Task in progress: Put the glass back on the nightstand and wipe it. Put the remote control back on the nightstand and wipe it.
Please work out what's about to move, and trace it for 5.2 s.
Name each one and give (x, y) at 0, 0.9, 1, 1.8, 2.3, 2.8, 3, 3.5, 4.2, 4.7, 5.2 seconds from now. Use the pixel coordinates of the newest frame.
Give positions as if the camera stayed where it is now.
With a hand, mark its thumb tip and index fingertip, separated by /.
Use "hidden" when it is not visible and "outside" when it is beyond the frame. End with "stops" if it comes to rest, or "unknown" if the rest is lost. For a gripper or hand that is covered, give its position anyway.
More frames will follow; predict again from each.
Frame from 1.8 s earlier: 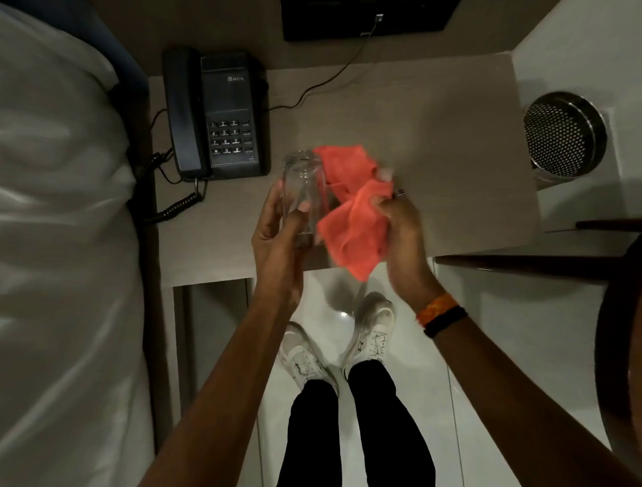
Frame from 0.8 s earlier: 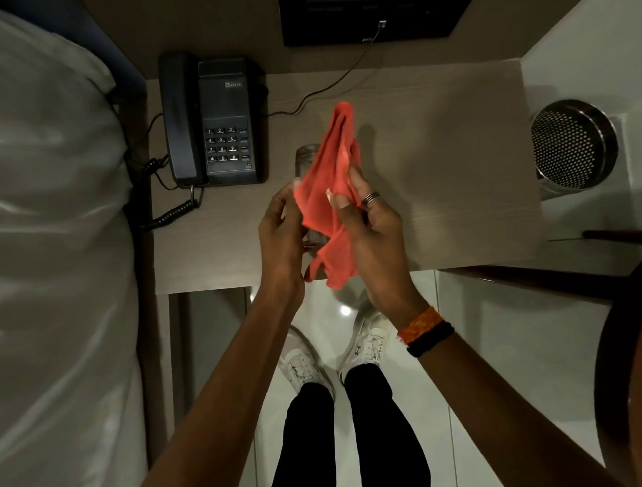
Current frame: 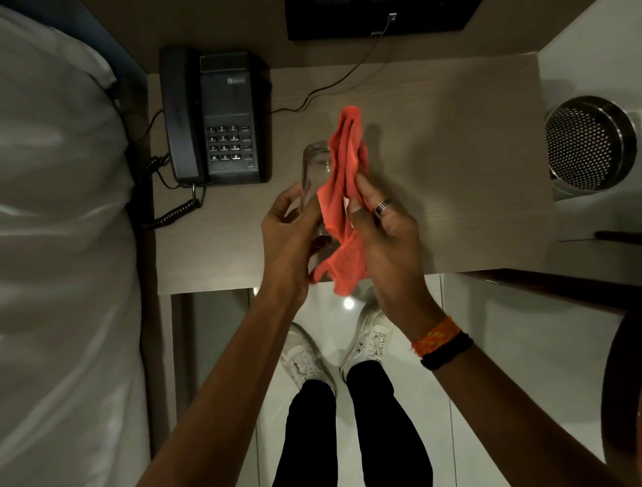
clear drinking glass: (319, 190) (321, 185) (318, 182) (293, 181) (342, 189) (500, 69) (515, 52) (503, 49) hidden hidden hidden
orange-red cloth: (343, 201) (346, 196) (339, 220) (347, 215) (365, 240) stops
left hand: (329, 195)/(321, 191) (326, 193)/(326, 187) (325, 192)/(325, 186) (277, 174)/(281, 174) (335, 192)/(322, 176) (491, 96)/(471, 51) (509, 81)/(488, 36) (486, 85)/(456, 49) (4, 262)/outside outside outside
right hand: (351, 204)/(354, 173) (355, 201)/(361, 173) (352, 221)/(357, 191) (389, 220)/(374, 203) (366, 191)/(357, 189) (477, 111)/(493, 72) (495, 94)/(525, 49) (478, 103)/(514, 58) (36, 248)/outside outside outside

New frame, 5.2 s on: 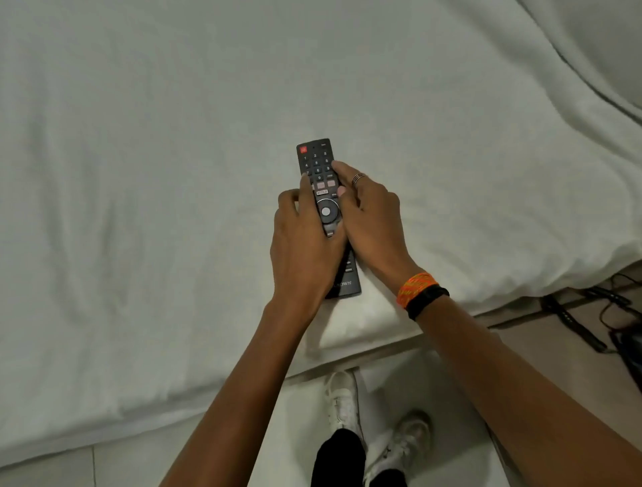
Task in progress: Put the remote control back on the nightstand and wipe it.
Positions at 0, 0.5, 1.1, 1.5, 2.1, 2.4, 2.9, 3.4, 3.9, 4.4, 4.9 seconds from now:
black remote control: (328, 216) (572, 300) outside outside outside outside outside outside outside outside outside
left hand: (344, 208)/(315, 170) (622, 315)/(613, 265) outside outside outside outside outside outside outside outside outside
right hand: (344, 190)/(333, 162) (610, 289)/(626, 260) outside outside outside outside outside outside outside outside outside

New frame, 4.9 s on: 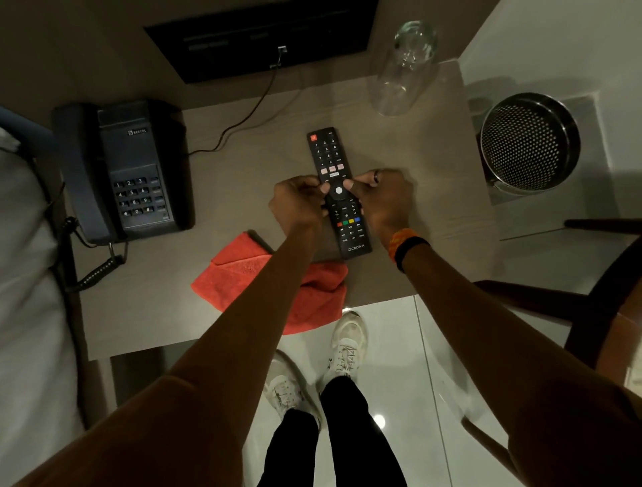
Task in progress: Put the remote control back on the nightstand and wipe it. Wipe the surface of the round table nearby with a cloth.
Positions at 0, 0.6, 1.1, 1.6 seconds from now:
orange-red cloth: (269, 285) (269, 285) (303, 300) outside
left hand: (324, 188)/(320, 185) (291, 251)/(293, 234) (278, 313)/(286, 290) outside
right hand: (347, 181)/(352, 184) (308, 253)/(310, 238) (332, 317)/(315, 289) outside

